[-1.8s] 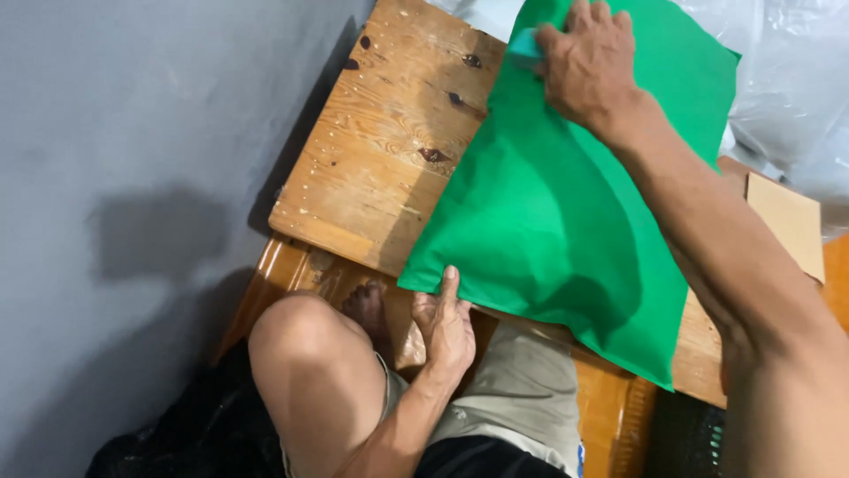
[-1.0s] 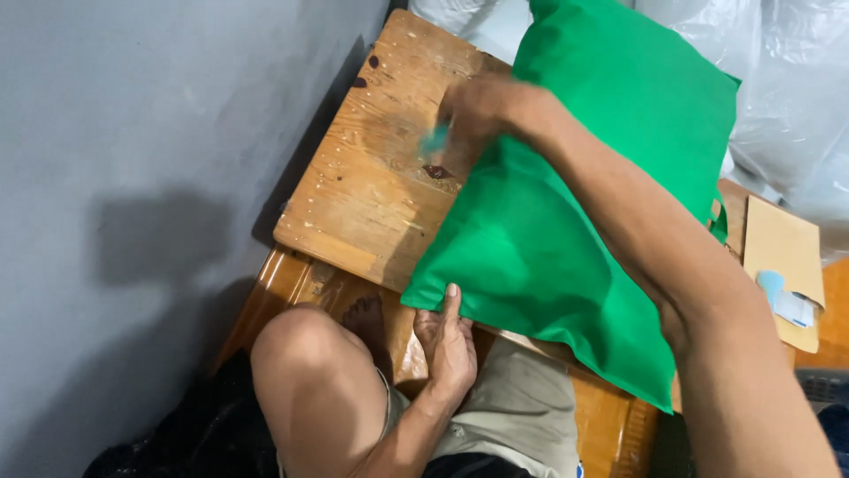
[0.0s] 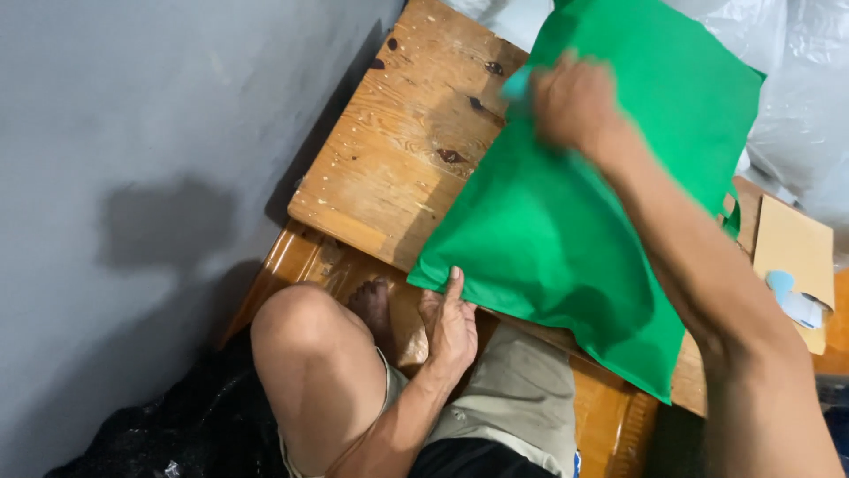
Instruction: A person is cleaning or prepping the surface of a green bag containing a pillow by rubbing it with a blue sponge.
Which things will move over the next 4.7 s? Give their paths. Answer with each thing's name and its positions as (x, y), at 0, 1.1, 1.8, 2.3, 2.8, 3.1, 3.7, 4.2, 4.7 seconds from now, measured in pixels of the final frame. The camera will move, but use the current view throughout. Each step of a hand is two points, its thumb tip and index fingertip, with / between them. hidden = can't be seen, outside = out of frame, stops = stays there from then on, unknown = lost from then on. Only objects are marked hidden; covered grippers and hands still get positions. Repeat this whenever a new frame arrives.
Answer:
green tote bag with pillow inside: (597, 183) (594, 172) (595, 177) (601, 187) (607, 173) (608, 173) (605, 185) (608, 186) (629, 202)
turquoise sponge-like brush: (523, 86) (446, 214) (531, 110) (552, 109) (450, 244) (424, 258) (394, 300) (455, 261) (470, 325)
left hand: (458, 265)/(449, 255) (457, 271)/(451, 270) (457, 272)/(447, 259) (458, 275)/(443, 258) (460, 278)/(445, 263) (460, 275)/(444, 262) (426, 273)/(439, 251) (379, 293)/(439, 259) (387, 285)/(444, 265)
right hand: (540, 95)/(541, 106) (468, 188)/(474, 194) (550, 143)/(539, 136) (573, 130)/(564, 111) (486, 252)/(470, 239) (448, 261)/(449, 259) (425, 318)/(409, 299) (464, 293)/(456, 267) (486, 344)/(474, 316)

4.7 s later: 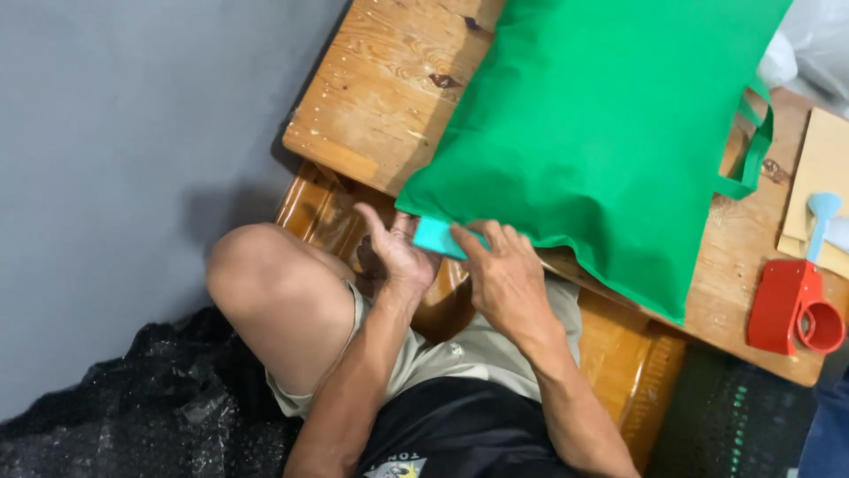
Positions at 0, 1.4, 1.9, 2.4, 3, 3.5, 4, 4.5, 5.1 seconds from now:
green tote bag with pillow inside: (610, 100) (610, 105) (618, 102) (610, 85) (609, 76) (614, 85) (611, 86) (616, 91) (620, 105)
turquoise sponge-like brush: (444, 239) (574, 220) (752, 272) outside (537, 74) (552, 247) (706, 89) (649, 344) (802, 216)
left hand: (363, 204)/(423, 185) (527, 230)/(526, 217) (513, 205)/(506, 196) (495, 207)/(488, 198) (492, 201)/(488, 195) (493, 203)/(488, 193) (527, 204)/(502, 189) (440, 171)/(438, 167) (569, 354)/(568, 336)
right hand: (461, 258)/(447, 230) (557, 244)/(599, 233) (698, 282)/(762, 276) (588, 10)/outside (570, 102)/(544, 78) (581, 255)/(552, 238) (706, 130)/(729, 84) (640, 367)/(660, 333) (757, 237)/(812, 223)

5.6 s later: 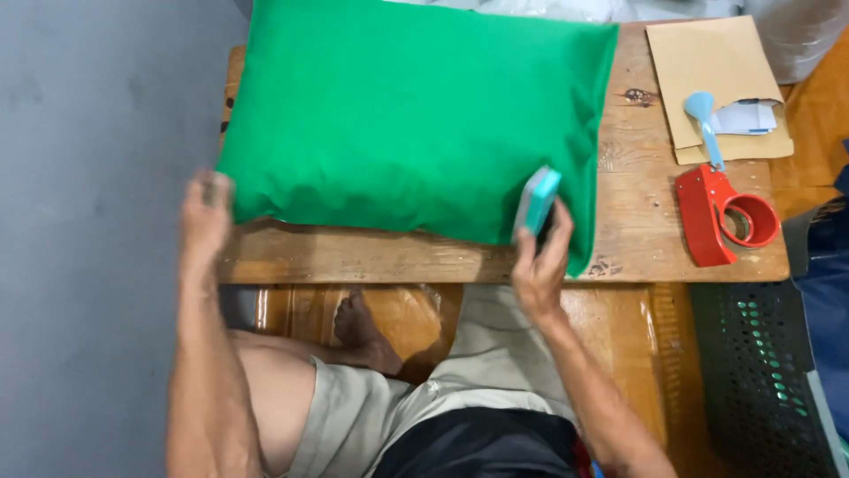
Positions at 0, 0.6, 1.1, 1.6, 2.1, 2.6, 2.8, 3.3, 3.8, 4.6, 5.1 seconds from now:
green tote bag with pillow inside: (418, 122) (418, 122) (415, 117) (406, 115) (405, 124) (405, 125) (390, 137) (400, 134) (392, 131) (386, 146) (398, 147)
turquoise sponge-like brush: (537, 203) (498, 151) (503, 142) (539, 134) (453, 184) (452, 230) (526, 87) (376, 233) (353, 315) (428, 264) (426, 250)
left hand: (216, 178)/(200, 173) (349, 249)/(286, 231) (377, 253)/(352, 238) (350, 284)/(351, 296) (360, 290)/(360, 294) (353, 292)/(353, 293) (340, 281)/(325, 255) (344, 283)/(349, 269) (333, 283)/(347, 268) (370, 289)/(375, 280) (379, 292)/(380, 281)
right hand: (530, 230)/(558, 202) (518, 172)/(543, 141) (501, 178)/(520, 134) (525, 167)/(550, 136) (445, 223)/(460, 182) (467, 264)/(475, 221) (524, 120)/(541, 73) (409, 252)/(392, 233) (382, 325)/(351, 310) (432, 305)/(432, 257) (434, 268)/(442, 235)

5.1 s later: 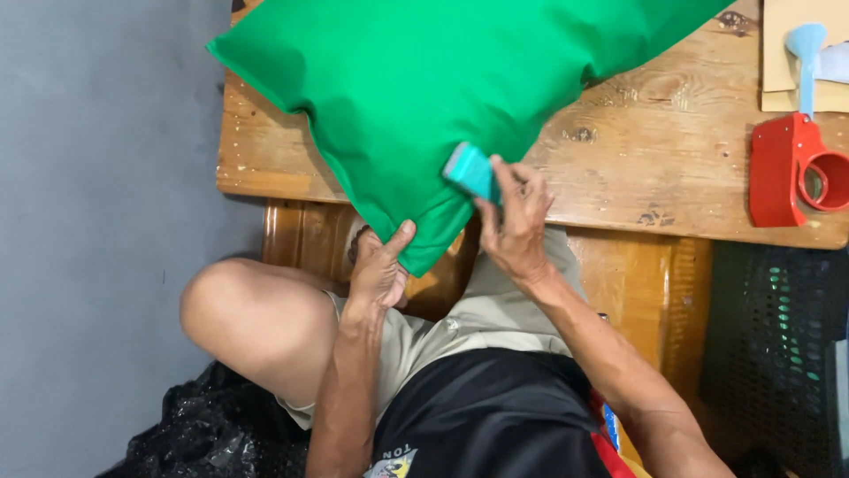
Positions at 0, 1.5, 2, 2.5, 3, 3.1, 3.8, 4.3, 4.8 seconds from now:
green tote bag with pillow inside: (451, 46) (496, 22) (484, 32) (484, 24) (460, 41) (458, 36) (468, 61) (464, 49) (508, 23)
turquoise sponge-like brush: (475, 175) (457, 205) (555, 114) (437, 191) outside (420, 35) (457, 253) (419, 154) outside
left hand: (411, 218)/(412, 207) (454, 213)/(480, 211) (412, 187)/(403, 173) (391, 178)/(405, 166) (387, 189)/(386, 199) (385, 190)/(386, 199) (392, 187)/(394, 194) (395, 166)/(385, 151) (406, 133)/(410, 149)
right hand: (480, 198)/(497, 160) (470, 240)/(460, 204) (566, 157)/(573, 108) (482, 198)/(437, 173) outside (458, 73)/(436, 29) (480, 267)/(465, 259) (460, 178)/(419, 151) (571, 11)/outside

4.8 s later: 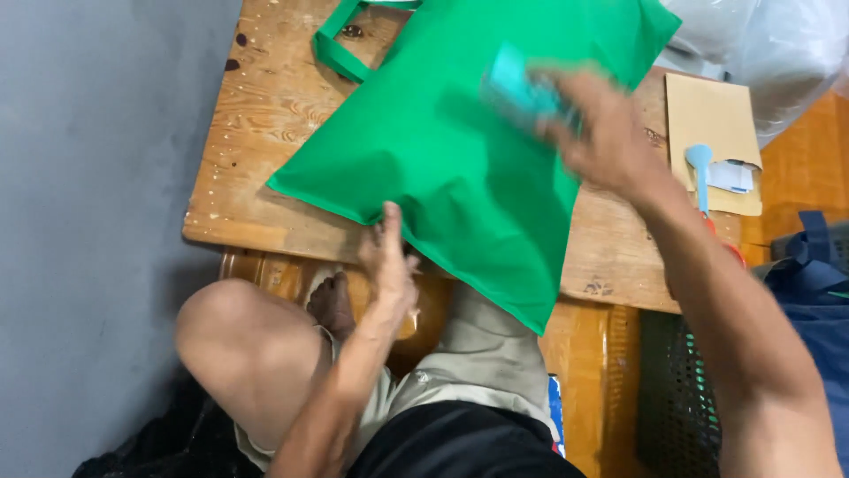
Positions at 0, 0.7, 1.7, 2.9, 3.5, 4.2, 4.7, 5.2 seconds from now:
green tote bag with pillow inside: (491, 126) (482, 121) (459, 107) (450, 114) (451, 107) (487, 109) (471, 109) (476, 132)
turquoise sponge-like brush: (524, 89) (386, 239) (357, 118) (388, 17) (347, 106) (279, 208) (435, 260) (433, 253)
left hand: (397, 206)/(396, 219) (372, 222)/(373, 212) (373, 230)/(376, 228) (384, 238)/(383, 263) (301, 205)/(312, 196) (300, 213)/(328, 195) (286, 208)/(317, 184) (307, 204)/(339, 187)
right hand: (544, 128)/(532, 80) (415, 238)/(386, 219) (391, 138)/(369, 110) (392, 29)/(403, 18) (359, 106)/(373, 101) (315, 235)/(284, 208) (452, 254)/(434, 253) (466, 253)/(444, 247)

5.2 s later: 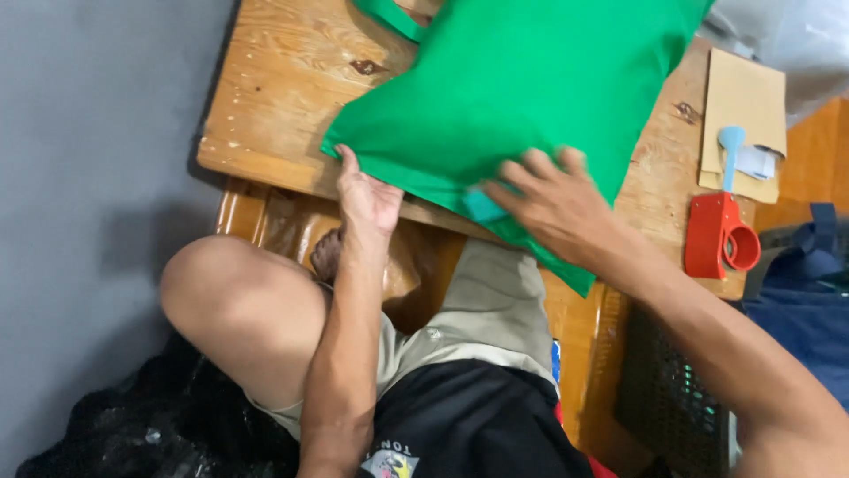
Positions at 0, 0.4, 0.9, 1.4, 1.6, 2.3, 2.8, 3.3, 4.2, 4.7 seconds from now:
green tote bag with pillow inside: (531, 80) (530, 78) (523, 97) (537, 83) (549, 71) (531, 99) (567, 65) (555, 60) (543, 68) (565, 67)
turquoise sponge-like brush: (486, 202) (532, 225) (566, 243) (559, 247) (495, 153) (603, 334) (498, 183) outside outside hidden
left hand: (339, 140)/(373, 126) (385, 157)/(407, 151) (425, 177)/(438, 179) (455, 185)/(444, 180) (450, 187)/(445, 181) (438, 167)/(434, 164) (444, 199)/(441, 210) (459, 184)/(437, 181) (469, 185)/(463, 194) (475, 195)/(453, 182)
right hand: (520, 205)/(498, 196) (598, 235)/(541, 201) (602, 268)/(575, 231) (584, 268)/(553, 241) (507, 178)/(474, 150) (631, 354)/(611, 330) (525, 203)/(500, 185) (553, 20)/outside outside (418, 91)/(427, 96)

